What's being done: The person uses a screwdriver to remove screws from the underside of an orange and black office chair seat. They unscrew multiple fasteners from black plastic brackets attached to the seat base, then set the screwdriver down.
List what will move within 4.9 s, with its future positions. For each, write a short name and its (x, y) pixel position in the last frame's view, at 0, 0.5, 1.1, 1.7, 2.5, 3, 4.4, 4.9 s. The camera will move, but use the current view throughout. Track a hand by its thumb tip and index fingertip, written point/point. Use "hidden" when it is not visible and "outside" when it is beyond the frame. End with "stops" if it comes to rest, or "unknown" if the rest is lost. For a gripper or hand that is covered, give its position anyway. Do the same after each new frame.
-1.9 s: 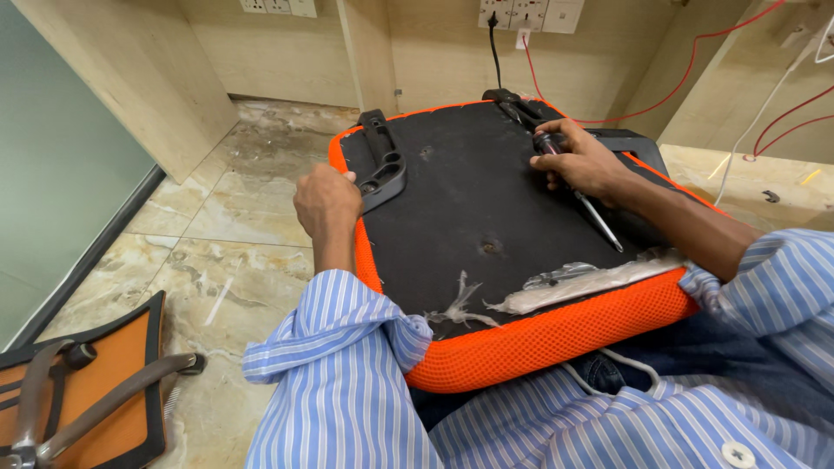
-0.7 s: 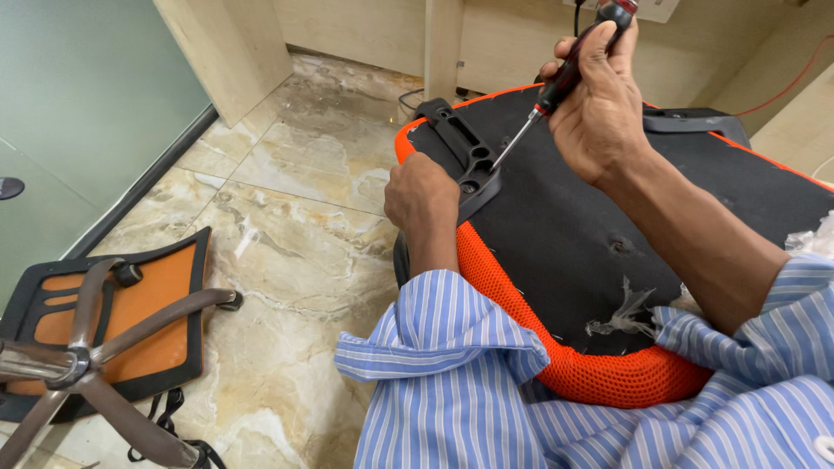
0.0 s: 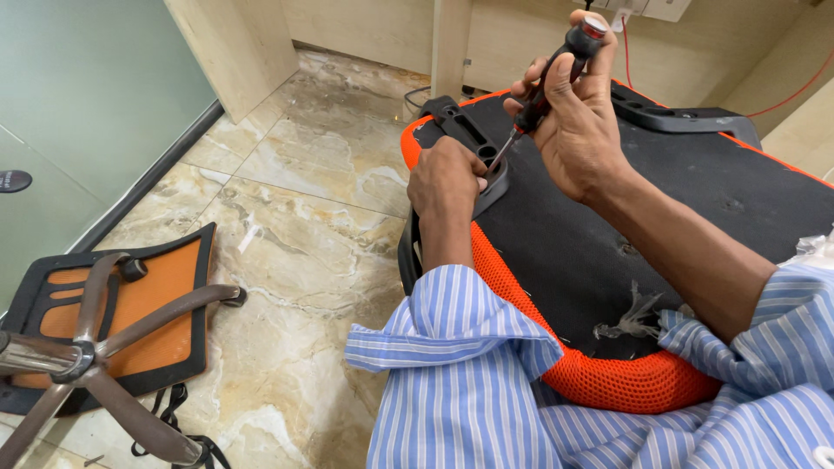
red and black screwdriver: (545, 94) (544, 93) (523, 83) (522, 74) (531, 77) (526, 81) (518, 74) (528, 77)
left hand: (476, 175)/(482, 169) (473, 171)/(479, 180) (467, 170)/(472, 173) (471, 165)/(476, 171) (469, 178)/(473, 169) (463, 170)/(470, 161) (492, 158)/(488, 175) (491, 159)/(478, 160)
right hand: (566, 54)/(575, 20) (566, 55)/(574, 14) (508, 89)/(553, 16) (493, 85)/(552, 16) (518, 83)/(548, 38) (512, 89)/(550, 34) (495, 87)/(532, 44) (498, 71)/(533, 54)

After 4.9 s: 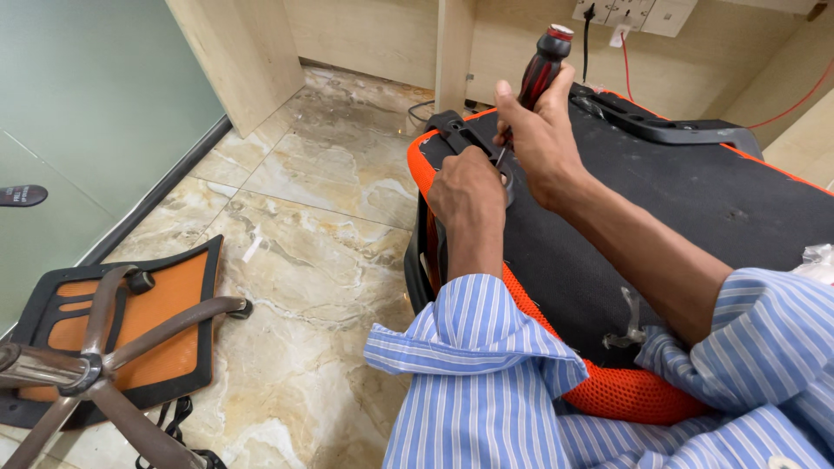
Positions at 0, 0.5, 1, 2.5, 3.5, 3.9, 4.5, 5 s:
red and black screwdriver: (529, 94) (524, 99) (526, 97) (506, 121) (531, 95) (534, 94) (500, 96) (509, 93)
left hand: (494, 173)/(482, 173) (496, 175)/(479, 173) (500, 180)/(476, 176) (485, 168)/(477, 180) (481, 179)/(474, 180) (498, 187)/(475, 180) (487, 178)/(474, 186) (482, 184)/(468, 183)
right hand: (500, 89)/(533, 73) (477, 76)/(515, 102) (479, 100)/(517, 101) (460, 108)/(490, 123) (496, 87)/(518, 86) (523, 83)/(527, 100) (480, 119)/(484, 106) (488, 120)/(505, 93)

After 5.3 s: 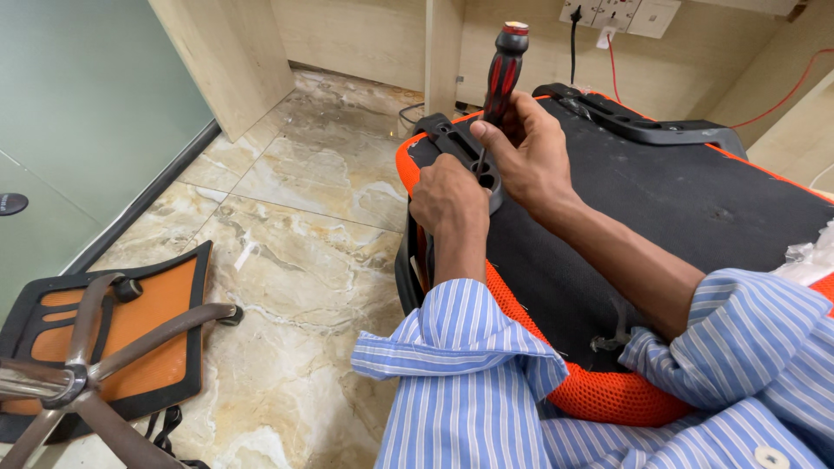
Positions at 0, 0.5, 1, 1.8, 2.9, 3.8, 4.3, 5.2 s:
red and black screwdriver: (498, 94) (495, 95) (490, 96) (494, 97) (485, 100) (484, 105) (500, 94) (497, 100)
left hand: (484, 189)/(462, 186) (475, 171)/(474, 188) (483, 180)/(469, 187) (471, 179)/(464, 183) (471, 174)/(469, 189) (482, 179)/(467, 188) (470, 174)/(461, 177) (486, 181)/(470, 193)
right hand: (475, 126)/(486, 113) (476, 124)/(481, 104) (468, 129)/(474, 109) (470, 131)/(482, 123) (479, 130)/(474, 98) (455, 149)/(481, 105) (489, 126)/(498, 83) (471, 135)/(484, 112)

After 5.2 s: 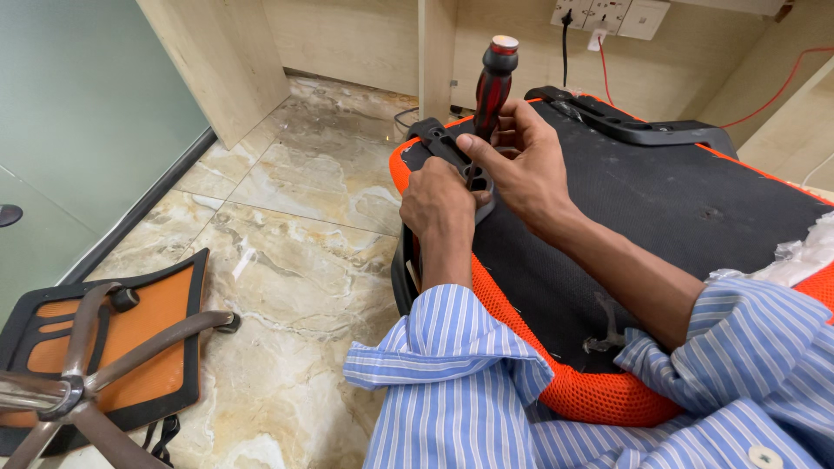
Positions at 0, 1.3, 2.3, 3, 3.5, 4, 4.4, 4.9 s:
red and black screwdriver: (489, 107) (502, 106) (506, 105) (482, 104) (484, 103) (471, 104) (473, 102) (486, 104)
left hand: (479, 186)/(463, 198) (412, 138)/(420, 128) (478, 186)/(477, 174) (478, 197)/(461, 183) (474, 197)/(457, 184) (467, 194)/(460, 198) (473, 188)/(462, 180) (476, 195)/(460, 186)
right hand: (463, 142)/(476, 118) (481, 134)/(488, 117) (475, 133)/(492, 109) (462, 144)/(481, 99) (458, 155)/(482, 107) (454, 146)/(472, 105) (492, 130)/(492, 90) (461, 131)/(465, 107)

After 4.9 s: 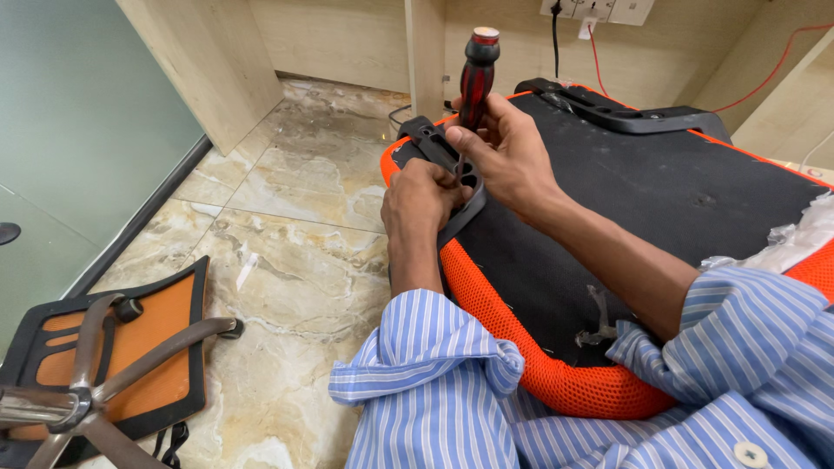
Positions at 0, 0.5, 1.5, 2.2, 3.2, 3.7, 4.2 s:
red and black screwdriver: (473, 102) (474, 108) (539, 67) (513, 73) (534, 84) (525, 83) (529, 78)
left hand: (468, 194)/(452, 185) (479, 191)/(456, 180) (503, 163)/(503, 154) (500, 168)/(497, 162) (504, 180)/(487, 172) (503, 177)/(490, 166) (499, 169)/(497, 163)
right hand: (449, 130)/(452, 106) (440, 141)/(462, 112) (519, 91)/(541, 62) (506, 101)/(518, 65) (492, 114)/(523, 79) (487, 115)/(518, 85) (511, 109)/(533, 63)

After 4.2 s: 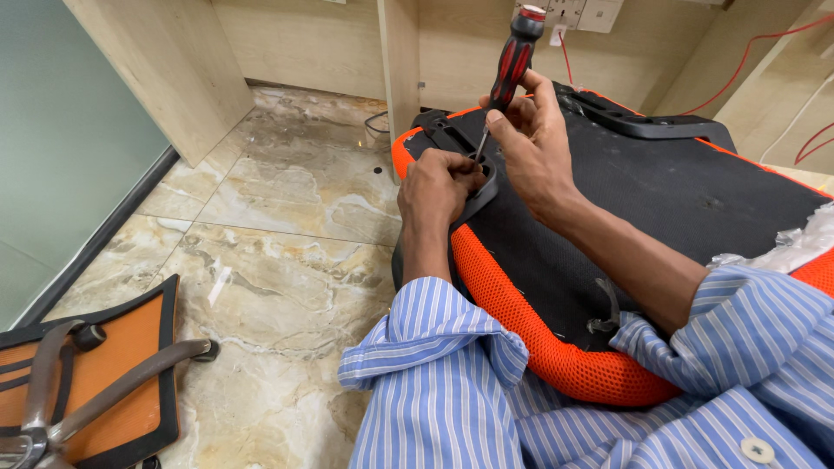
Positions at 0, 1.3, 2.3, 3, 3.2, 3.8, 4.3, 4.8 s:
red and black screwdriver: (506, 85) (500, 83) (512, 97) (489, 84) (488, 87) (509, 81) (502, 81) (513, 85)
right hand: (490, 115)/(509, 70) (490, 118)/(496, 77) (479, 125)/(500, 74) (483, 113)/(490, 66) (467, 121)/(483, 80) (489, 109)/(500, 74) (485, 114)/(494, 81) (477, 114)/(492, 84)

